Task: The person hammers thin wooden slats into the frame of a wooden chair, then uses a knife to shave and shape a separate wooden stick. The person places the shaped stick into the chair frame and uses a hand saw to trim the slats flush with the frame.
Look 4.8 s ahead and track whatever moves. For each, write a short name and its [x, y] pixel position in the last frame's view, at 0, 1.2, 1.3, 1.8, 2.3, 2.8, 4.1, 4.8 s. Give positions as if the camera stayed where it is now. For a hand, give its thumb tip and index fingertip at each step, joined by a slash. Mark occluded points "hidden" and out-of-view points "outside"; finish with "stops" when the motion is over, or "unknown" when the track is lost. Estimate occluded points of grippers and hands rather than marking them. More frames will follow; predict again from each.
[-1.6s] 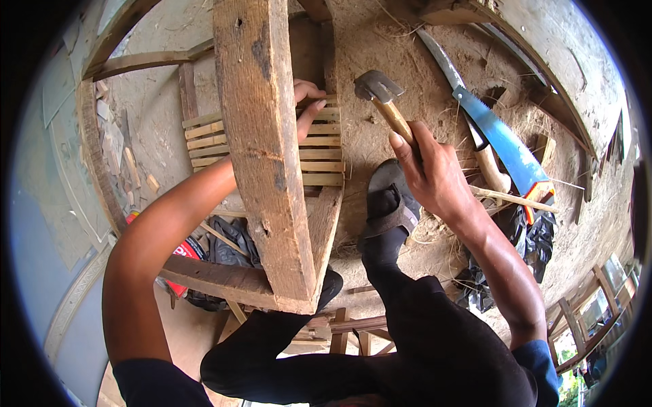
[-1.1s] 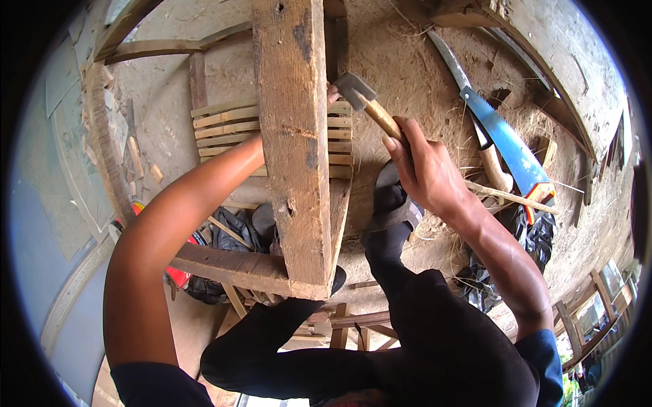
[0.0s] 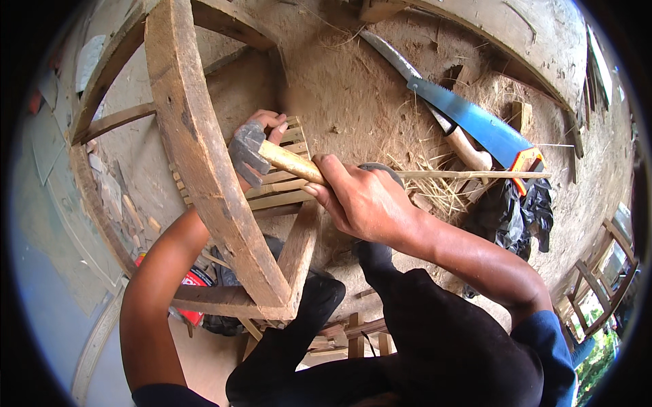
claw hammer with wooden handle: [290, 163] [302, 166] [312, 147] [308, 148] [313, 138] [381, 137] [413, 152] [413, 168]
wooden chair frame with slats: [209, 163] [203, 165] [203, 165] [202, 166] [200, 162] [214, 170] [154, 173] [220, 174]
left hand: [288, 126]/[282, 127] [279, 127]/[277, 122] [280, 129]/[279, 122] [269, 133]/[279, 120] [275, 131]/[274, 122] [214, 158]/[217, 147] [187, 255]/[148, 222] [397, 299]/[403, 292]
right hand: [319, 188]/[329, 171] [330, 182]/[344, 171] [333, 174]/[349, 165] [331, 171]/[348, 161] [331, 158]/[346, 151] [381, 160]/[389, 170] [413, 173]/[410, 182] [426, 202]/[436, 191]

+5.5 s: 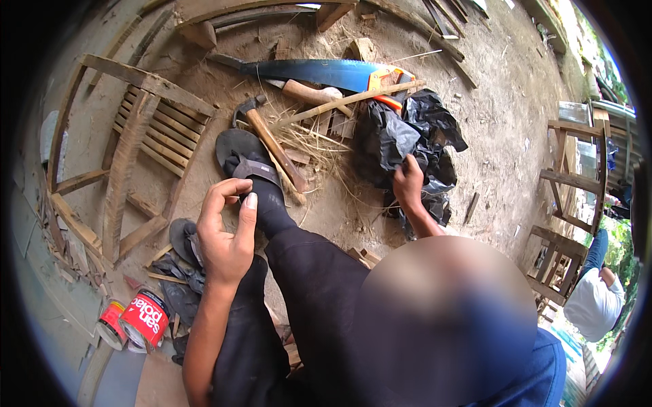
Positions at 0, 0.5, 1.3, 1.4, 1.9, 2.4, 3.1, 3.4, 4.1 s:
claw hammer with wooden handle: [267, 137] [267, 137] [267, 137] [267, 137] [267, 137] [267, 137] [267, 137] [277, 124] [246, 151]
wooden chair frame with slats: [127, 158] [127, 158] [127, 158] [127, 158] [127, 158] [127, 158] [127, 158] [142, 161] [147, 162]
left hand: [249, 199]/[246, 185] [254, 205]/[253, 189] [249, 217]/[249, 204] [249, 218]/[247, 205] [257, 213]/[258, 204] [230, 180]/[235, 164] [177, 188]/[179, 187] [178, 169]/[176, 168] [182, 175]/[181, 168]
right hand: [398, 166]/[397, 159] [388, 153]/[391, 143] [398, 151]/[399, 146] [402, 151]/[404, 149] [411, 154]/[403, 165] [235, 155]/[243, 181] [270, 152]/[273, 128] [285, 151]/[289, 130] [254, 170]/[258, 168]

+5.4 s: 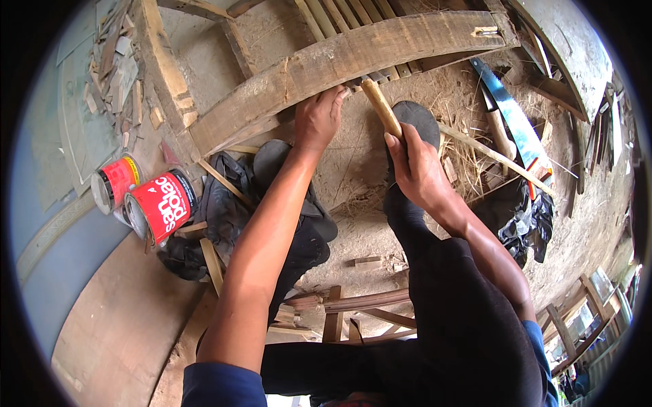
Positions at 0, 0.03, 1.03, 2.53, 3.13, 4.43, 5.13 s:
wooden chair frame with slats: [316, 51] [315, 51] [316, 49] [330, 41] stops
left hand: [344, 92]/[341, 88] [344, 92]/[340, 88] [343, 91]/[341, 84] [341, 69]/[333, 67] stops

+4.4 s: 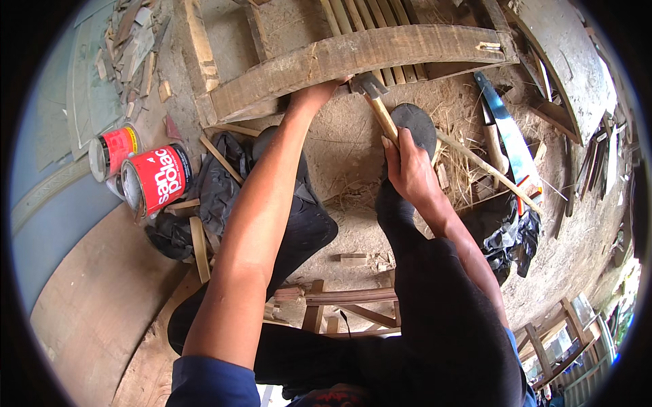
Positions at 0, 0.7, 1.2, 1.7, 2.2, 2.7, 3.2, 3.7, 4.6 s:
claw hammer with wooden handle: [384, 118] [393, 121] [397, 119] [400, 114] [386, 130] [389, 123] [393, 120] [390, 107] [380, 115]
right hand: [390, 145]/[399, 136] [392, 145]/[400, 136] [392, 144]/[401, 139] [390, 142]/[398, 132] [378, 152]/[387, 141] [380, 148]/[389, 144] [381, 147]/[390, 144] [386, 134]/[395, 136] [376, 143]/[386, 144]

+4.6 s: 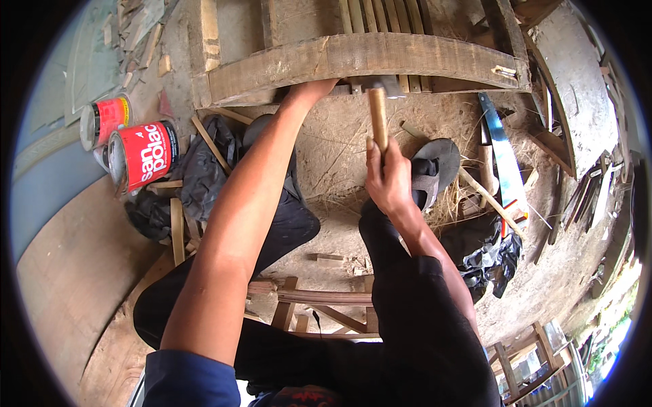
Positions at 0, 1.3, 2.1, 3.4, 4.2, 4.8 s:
claw hammer with wooden handle: [379, 119] [378, 119] [383, 135] [385, 124] [390, 137] [379, 127]
wooden chair frame with slats: [354, 45] [359, 45] [362, 29] [358, 29] [359, 34] [352, 34]
left hand: [349, 67]/[345, 55] [345, 67]/[340, 60] [335, 54]/[343, 64] [334, 52]/[336, 62] [337, 60]/[335, 56] [331, 65]/[330, 58]

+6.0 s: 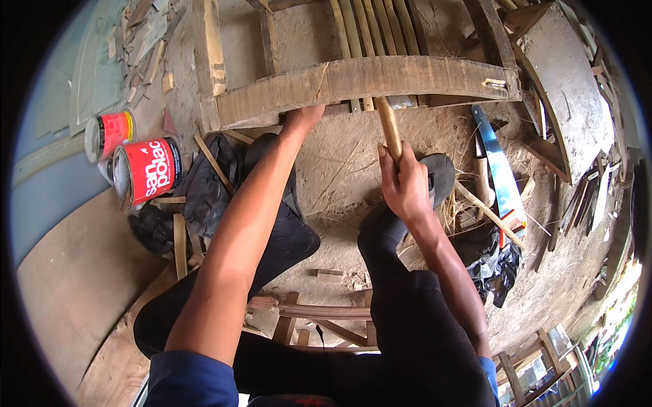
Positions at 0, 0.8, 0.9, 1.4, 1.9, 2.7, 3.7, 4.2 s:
claw hammer with wooden handle: [390, 129] [394, 141] [386, 135] [408, 132] [427, 137] [428, 137] [450, 223] [425, 229]
wooden chair frame with slats: [351, 56] [352, 52] [356, 50] [356, 49] [353, 48] [359, 51] [462, 76] [462, 76]
left hand: [320, 82]/[325, 82] [347, 95]/[339, 81] [344, 94]/[337, 79] [343, 90]/[336, 76] [340, 90]/[333, 76] [347, 90]/[334, 76] [338, 169]/[352, 140] [434, 337]/[428, 298]
right hand: [381, 154]/[393, 159] [382, 160]/[393, 165] [381, 160]/[391, 164] [400, 161]/[404, 165] [410, 159]/[412, 160] [419, 157]/[423, 162] [442, 243]/[445, 246] [467, 206]/[456, 210]

